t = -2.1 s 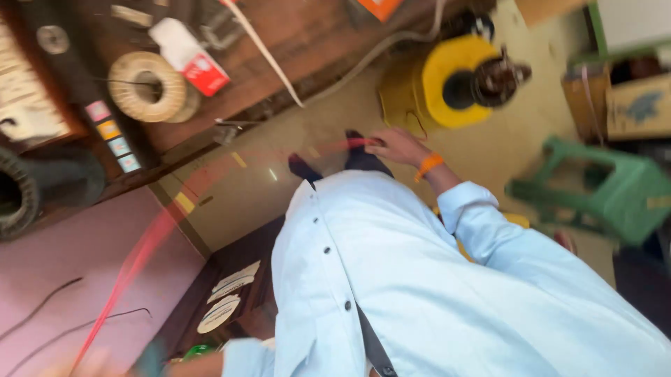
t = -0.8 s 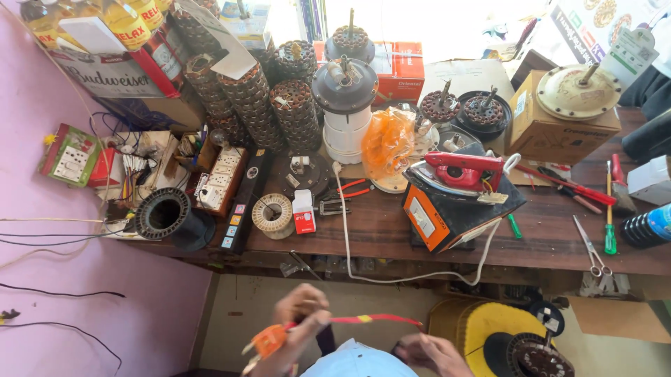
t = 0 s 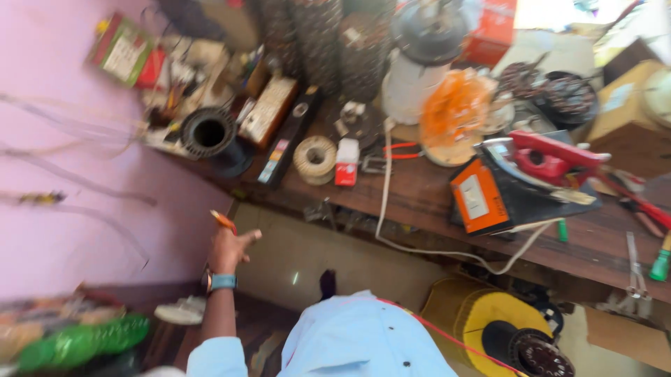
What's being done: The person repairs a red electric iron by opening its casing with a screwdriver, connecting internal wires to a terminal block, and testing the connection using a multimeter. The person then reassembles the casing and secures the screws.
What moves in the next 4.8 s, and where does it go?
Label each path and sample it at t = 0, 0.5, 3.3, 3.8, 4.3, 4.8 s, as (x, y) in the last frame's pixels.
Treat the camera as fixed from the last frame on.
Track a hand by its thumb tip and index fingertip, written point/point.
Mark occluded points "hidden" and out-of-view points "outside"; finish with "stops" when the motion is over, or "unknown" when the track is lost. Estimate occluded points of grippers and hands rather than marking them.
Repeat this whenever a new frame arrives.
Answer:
red test wire with orange plug: (419, 319) (387, 274) hidden (518, 279) (501, 278) (515, 283)
left hand: (259, 233)/(230, 226) (349, 231)/(349, 283) unknown

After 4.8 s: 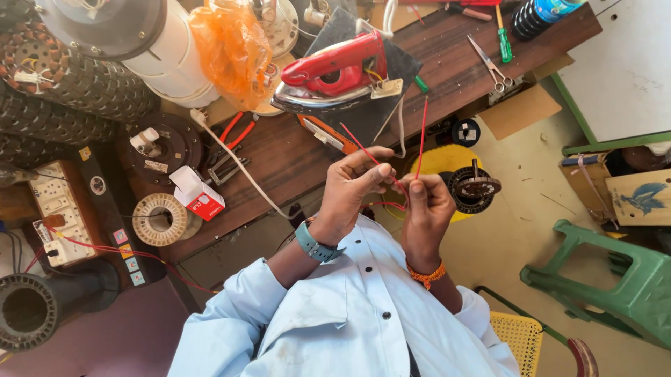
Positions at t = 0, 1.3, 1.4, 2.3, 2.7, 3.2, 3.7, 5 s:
red test wire with orange plug: (398, 199) (363, 201) (363, 201) (361, 202) (362, 202) (364, 202) (367, 188) (317, 203)
left hand: (383, 165)/(391, 154) (352, 130)/(358, 130) (352, 130)/(358, 129) (350, 129)/(356, 127) (357, 128)/(361, 127) (360, 129)/(364, 129) (372, 121)/(376, 119) (220, 155)/(243, 149)
right hand: (417, 182)/(410, 181) (389, 161)/(388, 163) (389, 159)/(388, 163) (386, 159)/(385, 161) (387, 159)/(385, 161) (386, 159)/(384, 163) (397, 151)/(395, 158) (407, 151)/(406, 159)

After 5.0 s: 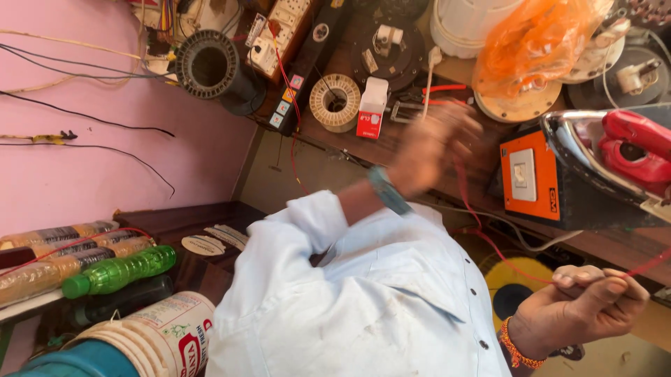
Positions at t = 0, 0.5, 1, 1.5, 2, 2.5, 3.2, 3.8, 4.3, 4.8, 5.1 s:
red test wire with orange plug: (477, 225) (409, 133) (411, 145) (422, 151) (409, 143) (411, 142) (420, 158) (425, 152) (473, 209) (506, 254) (505, 251)
left hand: (453, 113)/(468, 126) (303, 7)/outside (302, 23)/(296, 10) (302, 19)/(304, 10) (311, 43)/(307, 19) (314, 39)/(310, 27) (345, 35)/(347, 37) (306, 24)/(317, 18) (462, 132)/(472, 134) (561, 196)/(571, 183) (570, 204)/(581, 193)
right hand: (619, 280)/(598, 280) (495, 163)/(490, 162) (523, 188)/(521, 191) (536, 205)/(535, 204) (554, 199)/(545, 204) (573, 207)/(565, 206) (595, 223)/(579, 217) (576, 241)/(566, 234) outside (584, 296)/(602, 290) (564, 268)/(579, 262)

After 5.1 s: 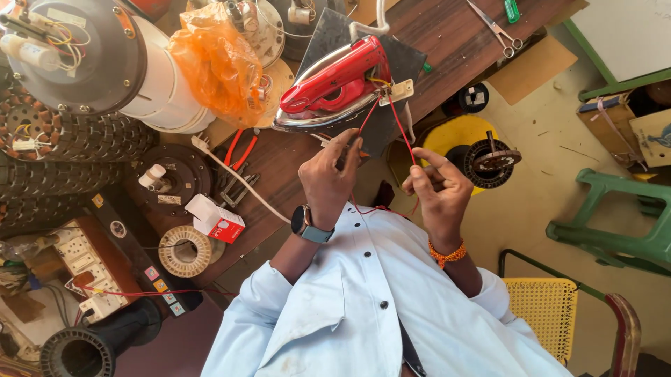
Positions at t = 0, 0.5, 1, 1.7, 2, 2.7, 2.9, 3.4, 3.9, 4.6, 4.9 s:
left hand: (359, 141)/(353, 129) (359, 136)/(353, 125) (362, 135)/(358, 124) (363, 137)/(358, 127) (364, 137)/(359, 126) (361, 149)/(356, 140) (360, 146)/(355, 137) (363, 144)/(358, 134) (360, 136)/(355, 127) (361, 131)/(354, 124) (368, 128)/(357, 130)
right hand: (414, 168)/(416, 151) (416, 162)/(420, 145) (414, 160)/(417, 143) (414, 161)/(417, 144) (410, 159)/(414, 142) (414, 159)/(416, 143) (419, 162)/(420, 147) (418, 164)/(420, 149) (422, 157)/(421, 144) (423, 153)/(423, 136) (424, 150)/(422, 135)

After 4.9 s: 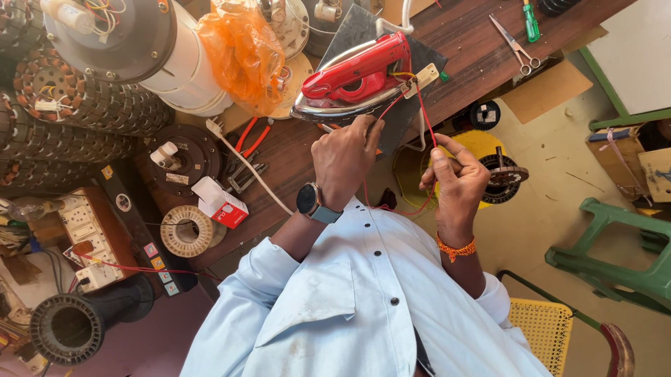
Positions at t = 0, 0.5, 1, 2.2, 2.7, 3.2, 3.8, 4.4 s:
red test wire with orange plug: (380, 207) (387, 207) stops
left hand: (382, 124)/(370, 125) (384, 124)/(369, 137) (387, 124)/(370, 138) (384, 123)/(368, 137) (385, 123)/(370, 136) (387, 124)/(371, 137) (385, 127)/(369, 140) (389, 128)/(372, 142)

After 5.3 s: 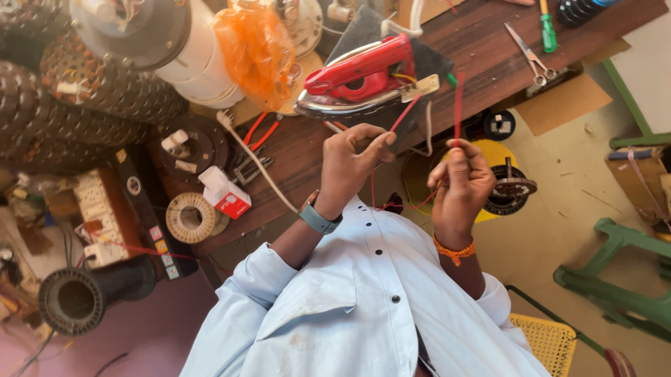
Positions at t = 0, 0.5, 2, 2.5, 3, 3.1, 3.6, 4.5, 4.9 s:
red test wire with orange plug: (384, 206) (274, 246) (174, 249) stops
small green-handled screwdriver: (452, 80) (452, 80) (452, 80) (452, 80) (452, 80) (452, 80) (440, 57) (509, 58) (469, 97)
cream terminal block: (419, 88) (419, 88) (419, 88) (419, 88) (419, 88) (419, 88) (419, 88) (419, 88) (378, 91)
left hand: (390, 138)/(389, 139) (295, 151)/(274, 134) (250, 331)/(245, 318) unknown
right hand: (457, 148)/(450, 142) (431, 152)/(422, 142) unknown

